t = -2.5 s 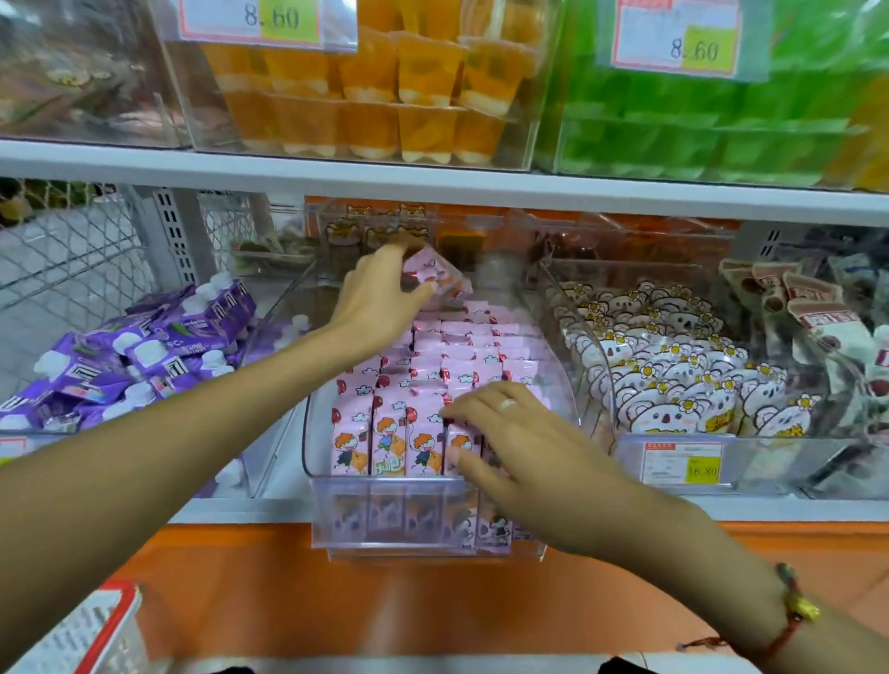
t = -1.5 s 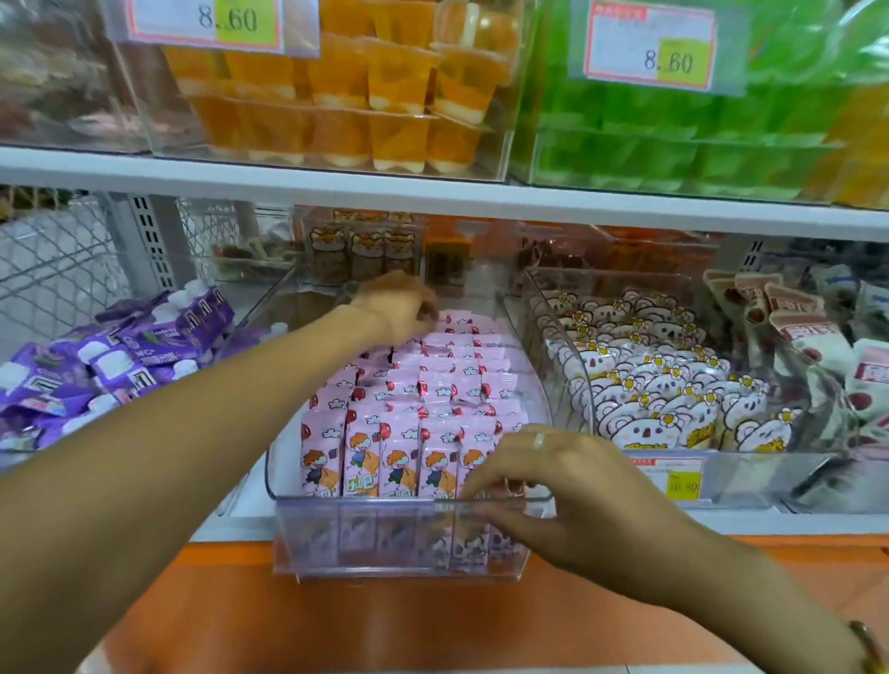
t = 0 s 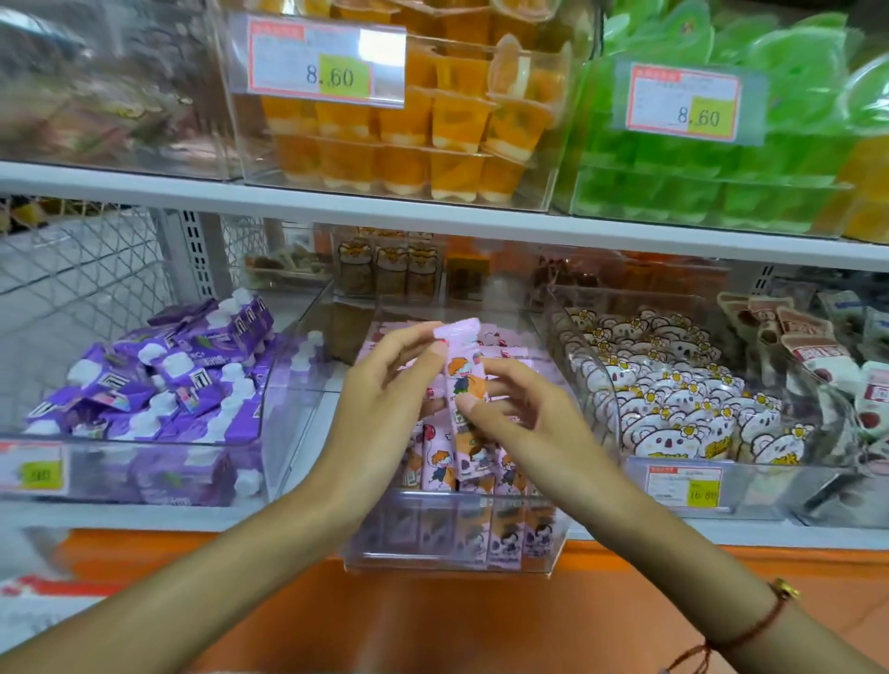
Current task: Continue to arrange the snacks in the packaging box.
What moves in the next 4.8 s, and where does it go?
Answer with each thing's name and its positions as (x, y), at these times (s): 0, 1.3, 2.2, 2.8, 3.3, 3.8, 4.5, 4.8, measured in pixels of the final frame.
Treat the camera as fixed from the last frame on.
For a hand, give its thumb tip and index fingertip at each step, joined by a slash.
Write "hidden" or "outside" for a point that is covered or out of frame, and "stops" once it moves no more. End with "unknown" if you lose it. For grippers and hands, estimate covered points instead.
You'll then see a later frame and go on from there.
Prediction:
pink cartoon snack packet: (465, 396) (472, 385) (472, 394) (479, 388) (477, 371) (461, 309) (472, 316) hidden
left hand: (439, 347)/(453, 323) (458, 400)/(460, 353) (469, 374)/(465, 379) (460, 340)/(462, 371) (460, 361)/(467, 359) (474, 310)/(462, 286) (479, 322)/(468, 298) (471, 337)/(464, 331)
right hand: (454, 395)/(468, 369) (479, 406)/(476, 365) (481, 380)/(474, 374) (503, 412)/(483, 367) (493, 401)/(494, 351) (563, 404)/(553, 372) (556, 415)/(555, 376) (555, 414)/(557, 378)

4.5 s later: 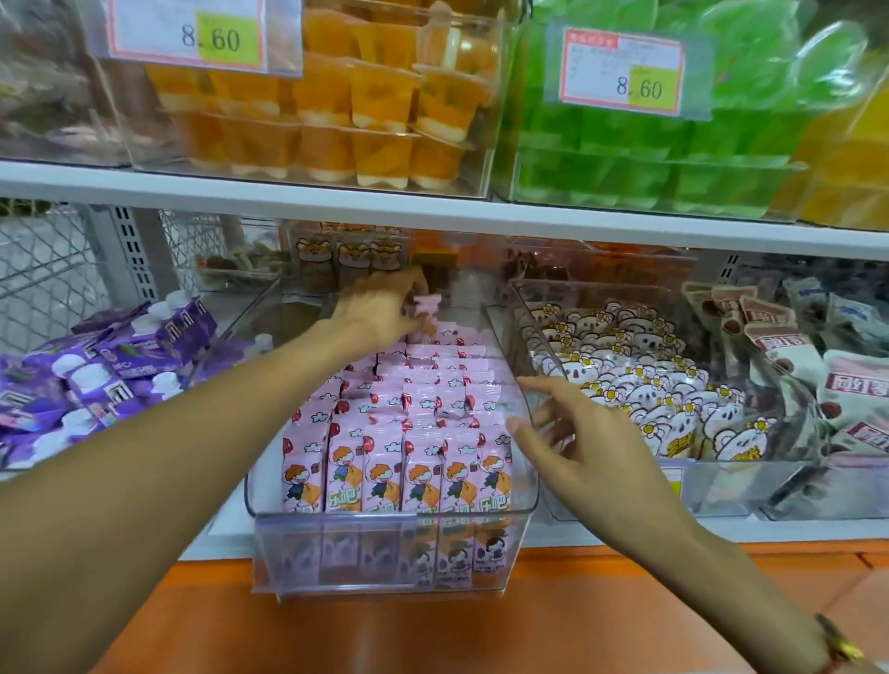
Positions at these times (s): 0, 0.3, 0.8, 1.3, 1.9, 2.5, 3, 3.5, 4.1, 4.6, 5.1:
pink cartoon snack packet: hidden hidden (417, 342) (381, 346) (401, 404) (415, 377) (429, 382) (401, 387) (419, 382) (409, 395) (409, 381)
left hand: (433, 320)/(422, 295) (426, 336)/(421, 330) (419, 312)/(415, 313) (345, 270)/(354, 271) (367, 357)/(368, 334) (413, 405)/(409, 354) (412, 404)/(410, 372) (401, 379)/(401, 360) (411, 404)/(415, 345) (386, 351)/(401, 374) (382, 371)/(389, 356)
right hand: (505, 421)/(506, 378) (504, 420)/(507, 379) (512, 405)/(518, 414) (459, 390)/(450, 361) (393, 392)/(384, 377) (417, 381)/(414, 357) (421, 386)/(437, 378) (416, 386)/(414, 370) (411, 417)/(414, 357) (426, 421)/(402, 357) (432, 417)/(430, 360)

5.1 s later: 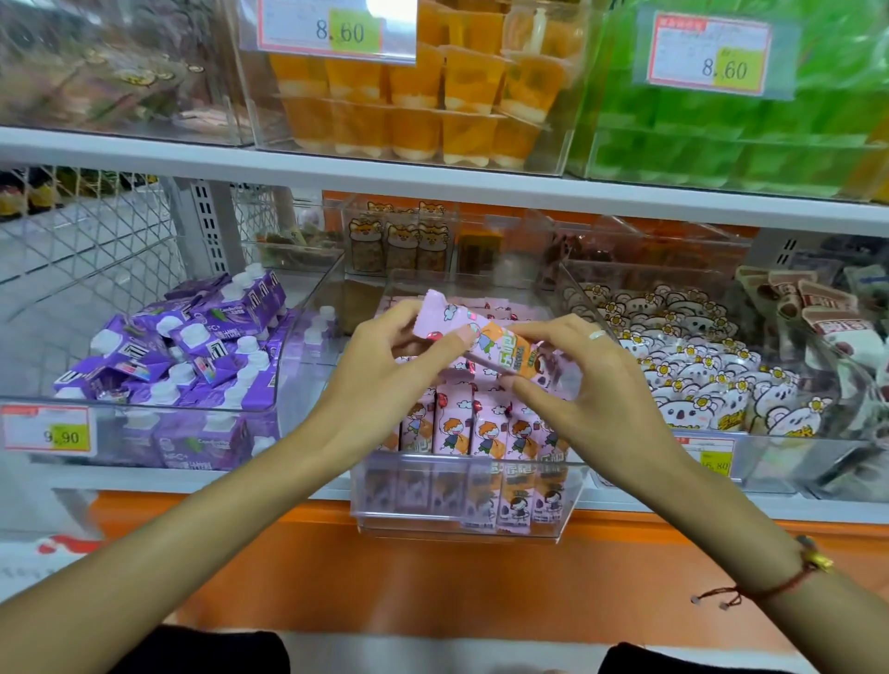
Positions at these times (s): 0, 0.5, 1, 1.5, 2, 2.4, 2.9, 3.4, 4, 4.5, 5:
pink cartoon snack packet: (486, 342) (455, 272) (471, 293) (478, 283) hidden hidden hidden hidden hidden hidden hidden
pink cartoon snack packet: hidden hidden hidden hidden hidden hidden (466, 291) (452, 360) (485, 339) (506, 347) (501, 346)
left hand: (466, 331)/(472, 318) (453, 266)/(438, 250) (474, 285)/(478, 248) (490, 271)/(484, 248) (485, 307)/(492, 310) (483, 333)/(481, 336) (444, 246)/(440, 246) (414, 287)/(419, 288) (493, 379)/(473, 333) (488, 365)/(501, 322) (497, 369)/(488, 321)
right hand: (504, 376)/(503, 325) (570, 362)/(571, 320) (528, 324)/(513, 300) (482, 343)/(477, 334) (483, 390)/(475, 369) (493, 419)/(483, 397) (491, 414)/(479, 386) (486, 350)/(476, 323) (491, 348)/(486, 343) (513, 337)/(497, 324) (506, 348)/(496, 323)

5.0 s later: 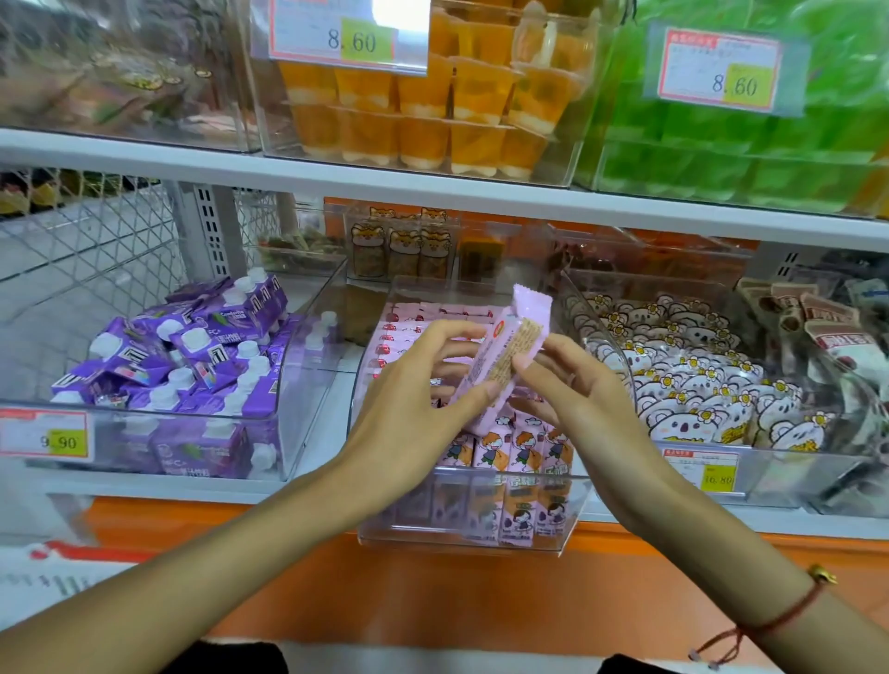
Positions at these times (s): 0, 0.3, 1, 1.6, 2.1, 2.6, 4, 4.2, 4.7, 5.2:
pink cartoon snack packet: (507, 357) (505, 354) (507, 381) (477, 320) (484, 341) (474, 307) hidden hidden hidden hidden
pink cartoon snack packet: hidden hidden hidden hidden hidden hidden hidden hidden (490, 322) (491, 346)
left hand: (502, 380)/(494, 331) (494, 381)/(497, 343) (508, 371)/(504, 373) (483, 348)/(483, 329) (455, 324)/(445, 294) (448, 311)/(437, 293) (482, 331)/(486, 327) (496, 339)/(493, 338) (494, 288)/(497, 286) (479, 304)/(484, 292)
right hand: (512, 359)/(502, 333) (512, 361)/(512, 336) (528, 345)/(523, 327) (495, 381)/(511, 313) (523, 358)/(519, 323) (544, 345)/(557, 299) (510, 433)/(491, 432) (510, 438)/(491, 435) (522, 399)/(506, 376) (496, 357)/(483, 323)

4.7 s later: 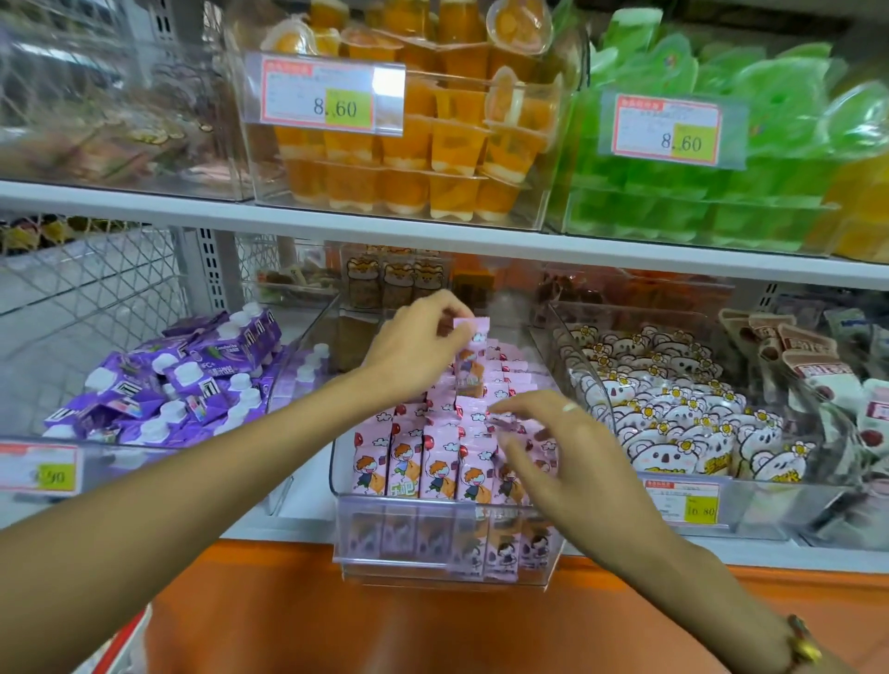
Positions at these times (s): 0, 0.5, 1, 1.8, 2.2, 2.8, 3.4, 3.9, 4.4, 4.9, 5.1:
pink cartoon snack packet: (471, 356) (466, 380) (494, 377) (497, 371) (492, 380) (471, 375) (479, 356) (432, 327) (455, 363) hidden hidden
left hand: (474, 323)/(478, 321) (454, 341)/(458, 329) (494, 421)/(485, 368) (476, 393)/(486, 353) (483, 417)/(480, 358) (465, 364)/(472, 362) (472, 374)/(476, 331) (428, 328)/(421, 307) (476, 369)/(473, 333) (480, 383)/(478, 356) (477, 381)/(447, 401)
right hand: (500, 432)/(484, 409) (471, 391)/(460, 357) (498, 378)/(498, 369) (500, 376)/(502, 339) (479, 409)/(506, 369) (499, 380)/(474, 359) (493, 394)/(490, 334) (504, 407)/(502, 364) (467, 478)/(450, 458) stops

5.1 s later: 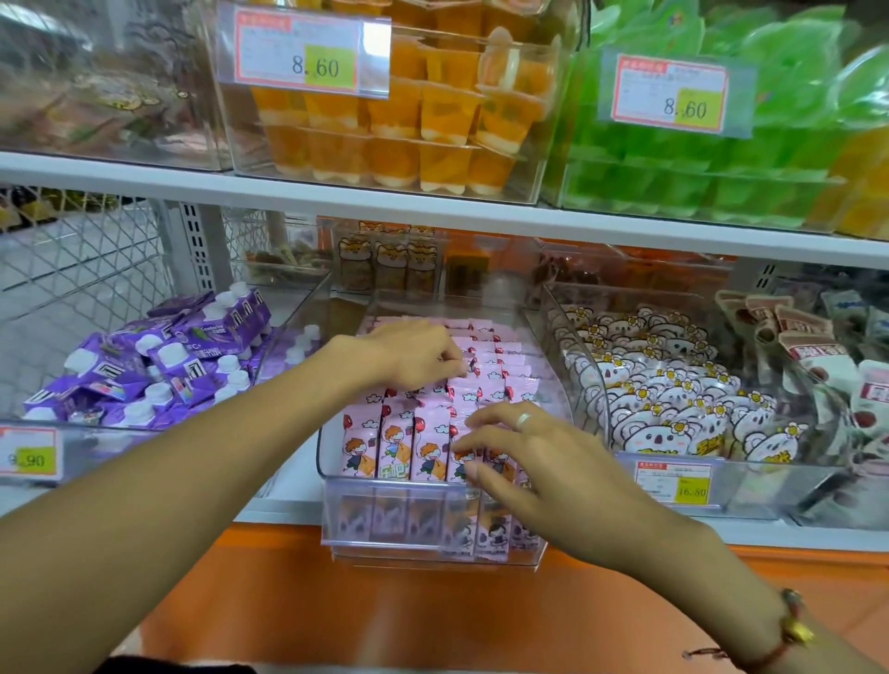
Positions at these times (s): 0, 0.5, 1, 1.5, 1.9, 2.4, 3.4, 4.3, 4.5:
pink cartoon snack packet: hidden hidden (465, 406) (430, 309) (444, 352) (493, 353) (490, 361) (472, 338) (447, 345)
left hand: (470, 362)/(439, 383) (473, 377)/(464, 373) (477, 394)/(467, 396) (415, 268)/(415, 269) (418, 304)/(425, 298) (459, 392)/(472, 342) (485, 387)/(478, 332) (463, 366)/(464, 309) (437, 337)/(440, 329)
right hand: (461, 460)/(438, 441) (469, 436)/(455, 408) (458, 451)/(452, 422) (470, 417)/(454, 397) (456, 376)/(448, 346) (485, 365)/(482, 360) (505, 354)/(492, 329) (494, 379)/(485, 345) (486, 376)/(461, 345)

